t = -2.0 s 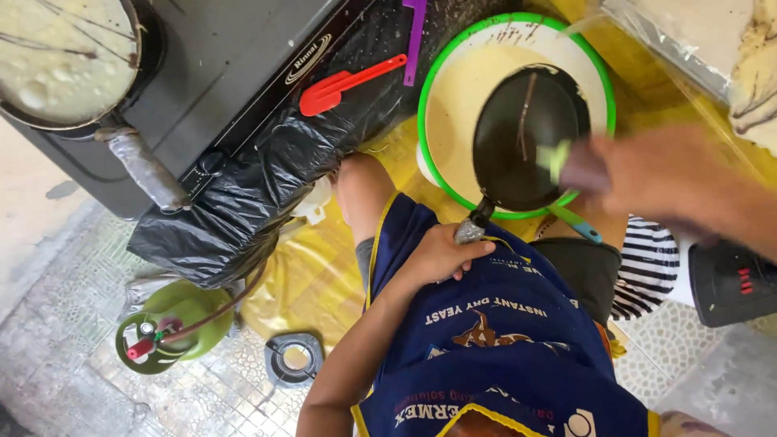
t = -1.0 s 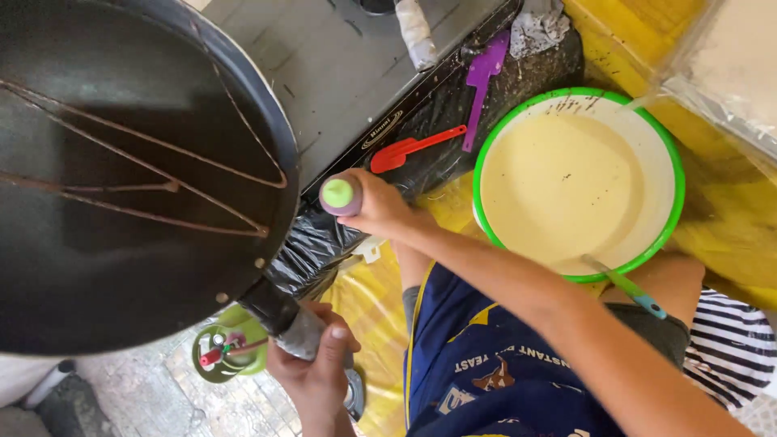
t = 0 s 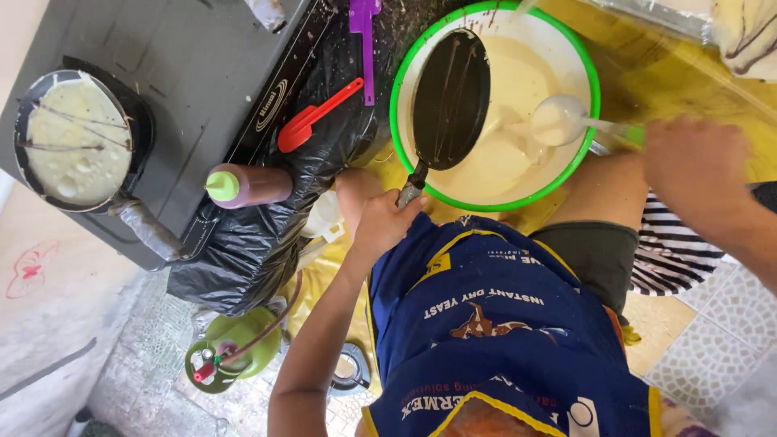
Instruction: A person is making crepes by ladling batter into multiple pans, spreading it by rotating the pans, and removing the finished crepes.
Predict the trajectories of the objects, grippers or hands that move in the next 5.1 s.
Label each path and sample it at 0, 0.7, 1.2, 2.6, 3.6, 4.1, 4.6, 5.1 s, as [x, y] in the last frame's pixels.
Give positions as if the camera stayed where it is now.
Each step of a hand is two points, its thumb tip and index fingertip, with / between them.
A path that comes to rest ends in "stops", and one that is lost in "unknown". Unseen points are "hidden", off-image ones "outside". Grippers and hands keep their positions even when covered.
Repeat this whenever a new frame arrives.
black frying pan with wrapped handle: [452, 101] [441, 73] [454, 58] [574, 84] [480, 94] [523, 105] [514, 93] [463, 98]
ladle with green handle: [591, 124] [560, 100] [566, 60] [680, 49] [587, 159] [552, 185] [546, 190] [551, 192]
left hand: [423, 197]/[402, 217] [426, 157]/[422, 183] [465, 194]/[460, 194] [515, 224]/[499, 223] [434, 193]/[407, 199] [421, 193]/[413, 205] [411, 194]/[405, 200] [440, 201]/[424, 211]
right hand: [669, 154]/[668, 148] [643, 151]/[642, 112] [675, 128]/[668, 84] [721, 148]/[729, 97] [629, 196]/[636, 191] [569, 205]/[561, 190] [560, 211]/[561, 193] [473, 157]/[470, 136]

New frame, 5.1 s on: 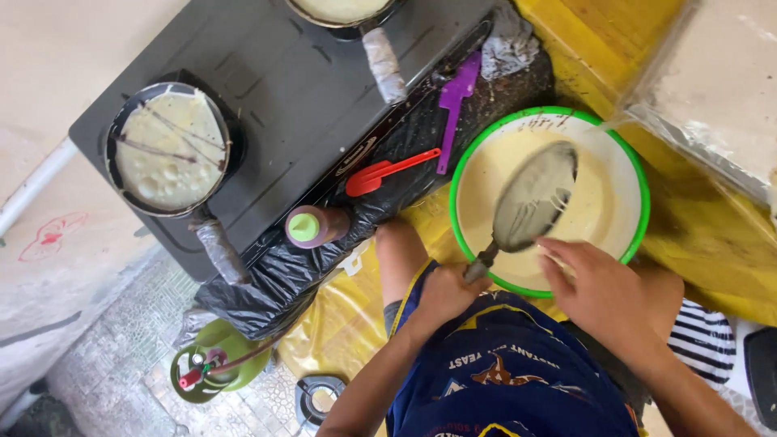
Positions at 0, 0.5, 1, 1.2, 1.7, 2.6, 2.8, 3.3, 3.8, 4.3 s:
black frying pan with wrapped handle: [534, 197] [500, 190] outside outside [410, 106] stops
black frying pan with wrapped handle: [344, 7] outside outside [678, 8] outside [528, 65] [277, 95] [139, 218] [572, 233] [604, 238]
chocolate squeeze bottle with green cap: [318, 226] [318, 226] [318, 226] [318, 226] [318, 226] [318, 226] [324, 222] [341, 212] [649, 298] [733, 294]
ladle with green handle: [584, 292] [591, 297] [597, 302] stops
left hand: [489, 282]/[469, 286] [484, 283]/[478, 291] [389, 64]/[398, 91] [375, 43]/[388, 65] [359, 39]/[366, 66] [614, 279]/[591, 236] [414, 288]/[407, 281] [283, 341]/[286, 341] [511, 311]/[487, 329] [542, 318]/[516, 333]
right hand: [543, 260]/[540, 238] [372, 53]/[361, 77] [608, 55]/[562, 32] [687, 204]/[647, 176] outside [560, 248]/[545, 233] [435, 237]/[437, 250] [324, 226]/[341, 189] [604, 306]/[625, 262] [675, 304]/[719, 262]

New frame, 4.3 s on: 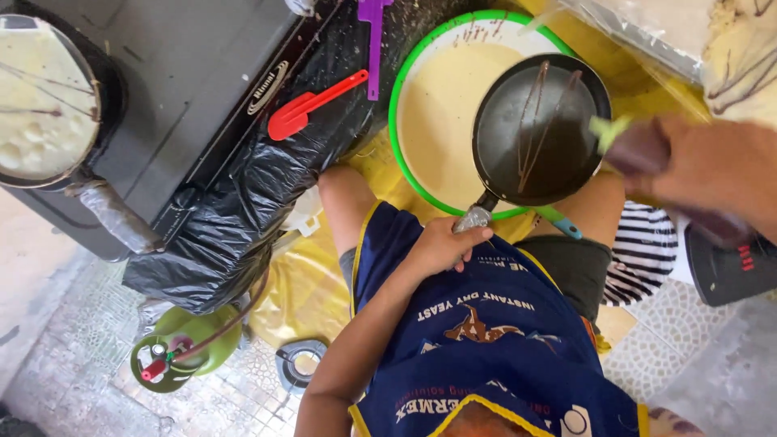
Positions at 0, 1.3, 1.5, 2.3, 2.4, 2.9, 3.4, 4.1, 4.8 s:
black frying pan with wrapped handle: [540, 130] [430, 122] [455, 131] [475, 107] [468, 94] [459, 88] [517, 78] [543, 105] [548, 104]
chocolate squeeze bottle with green cap: [668, 170] [242, 160] stops
ladle with green handle: [552, 217] [535, 206] [543, 182] [548, 140] [550, 130] [565, 82] [550, 122] [630, 107] [629, 113]
left hand: [490, 231]/[467, 252] [404, 220]/[387, 240] [422, 213]/[403, 232] [430, 175]/[417, 196] [429, 167]/[416, 189] [424, 193]/[432, 209] [467, 166]/[463, 195] [472, 211]/[452, 227] [469, 208]/[452, 221]
right hand: [616, 192]/[655, 143] [560, 210]/[560, 225] [564, 196]/[575, 211] [634, 201]/[628, 160] [632, 196]/[626, 151] [654, 167]/[650, 112] [642, 205]/[638, 150] [676, 200]/[692, 155] [675, 202]/[700, 162]

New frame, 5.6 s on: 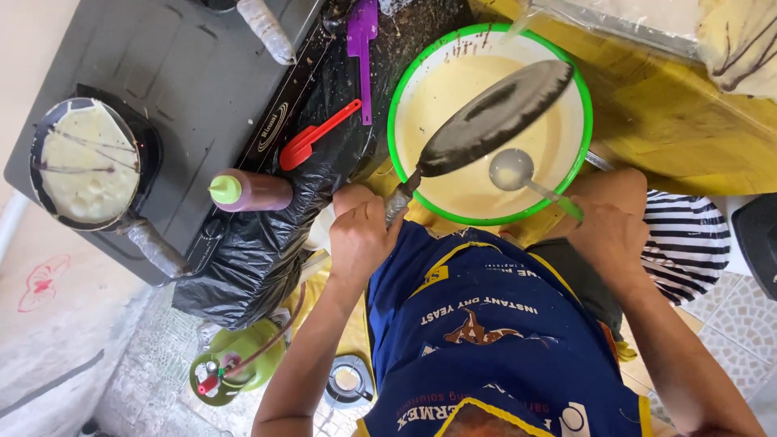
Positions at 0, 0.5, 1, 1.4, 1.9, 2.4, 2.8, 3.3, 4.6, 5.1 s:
black frying pan with wrapped handle: [495, 118] [492, 116] [500, 120] [309, 87] [79, 176] [88, 174] stops
black frying pan with wrapped handle: [86, 164] [86, 164] [86, 164] [38, 173] [292, 51] [699, 46] outside outside [287, 179] [460, 164]
chocolate squeeze bottle with green cap: [253, 192] [253, 192] [253, 192] [253, 192] [253, 192] [253, 192] [253, 192] [253, 192] [397, 171] [574, 228]
ladle with green handle: [541, 191] [536, 208] [540, 211] [543, 214] stops
left hand: [406, 210]/[377, 219] [410, 205]/[390, 211] [456, 208]/[448, 216] [329, 228]/[329, 214] [150, 228]/[176, 237] [147, 280]/[198, 251] [260, 274]/[297, 278] [358, 219]/[372, 226] [334, 288]/[335, 312] [447, 257]/[434, 284]
right hand: [587, 223]/[569, 198] [542, 222]/[551, 208] [271, 271]/[275, 256] [81, 244]/[104, 248] [411, 181]/[376, 168] [679, 202]/[664, 206] outside outside [365, 196]/[384, 130] [530, 237]/[545, 200]

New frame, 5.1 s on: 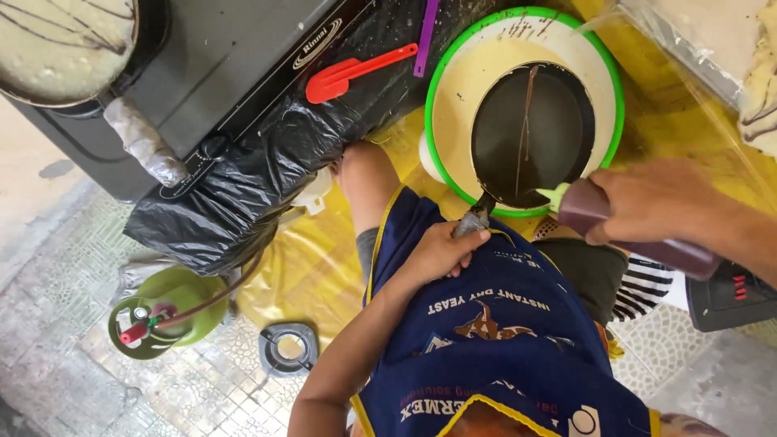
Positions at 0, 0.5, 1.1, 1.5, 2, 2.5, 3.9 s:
black frying pan with wrapped handle: [532, 136] [469, 75] [83, 18] [468, 107] [504, 92] [524, 88] [589, 136]
chocolate squeeze bottle with green cap: [629, 226] [623, 107] [403, 113] [280, 117] stops
ladle with green handle: [564, 215] [564, 215] [564, 215] [558, 208] [634, 159] [608, 140] [634, 136]
left hand: [488, 232]/[466, 258] [430, 217]/[422, 236] [313, 274]/[322, 286] [437, 212]/[419, 238] [446, 176]/[413, 186] [474, 151]/[460, 182] [526, 195]/[501, 215]
right hand: [586, 226]/[601, 193] [581, 119]/[635, 52] [304, 162]/[311, 83] [555, 229]/[571, 225] [692, 202]/[686, 187] [662, 199]/[667, 163] [669, 204]/[682, 172]

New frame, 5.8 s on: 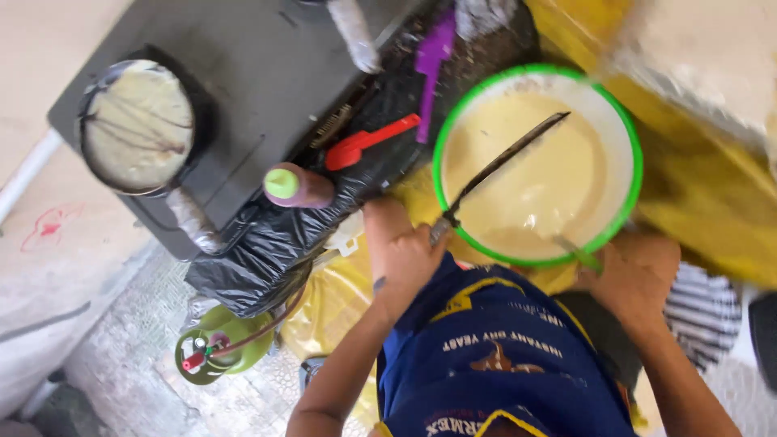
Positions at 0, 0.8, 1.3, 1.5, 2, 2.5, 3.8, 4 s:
black frying pan with wrapped handle: [351, 29] outside [639, 110] outside outside outside [509, 195] [546, 208]
black frying pan with wrapped handle: [507, 158] outside outside outside outside outside hidden hidden
chocolate squeeze bottle with green cap: [300, 187] [300, 187] [300, 187] [300, 187] [300, 187] [300, 187] [587, 246] [636, 222]
ladle with green handle: [579, 254] [595, 265] stops
left hand: [451, 234]/[426, 239] [386, 85]/[397, 109] [317, 2]/[360, 20] [323, 68]/[378, 89] [427, 207]/[447, 236] [607, 243]/[588, 188] [475, 298]/[459, 304] [503, 304]/[487, 308]
right hand: [581, 258]/[591, 244] outside [705, 255]/[652, 223] [776, 267]/[764, 286] outside [663, 178]/[646, 194] [550, 262]/[581, 222] [597, 243]/[639, 201]

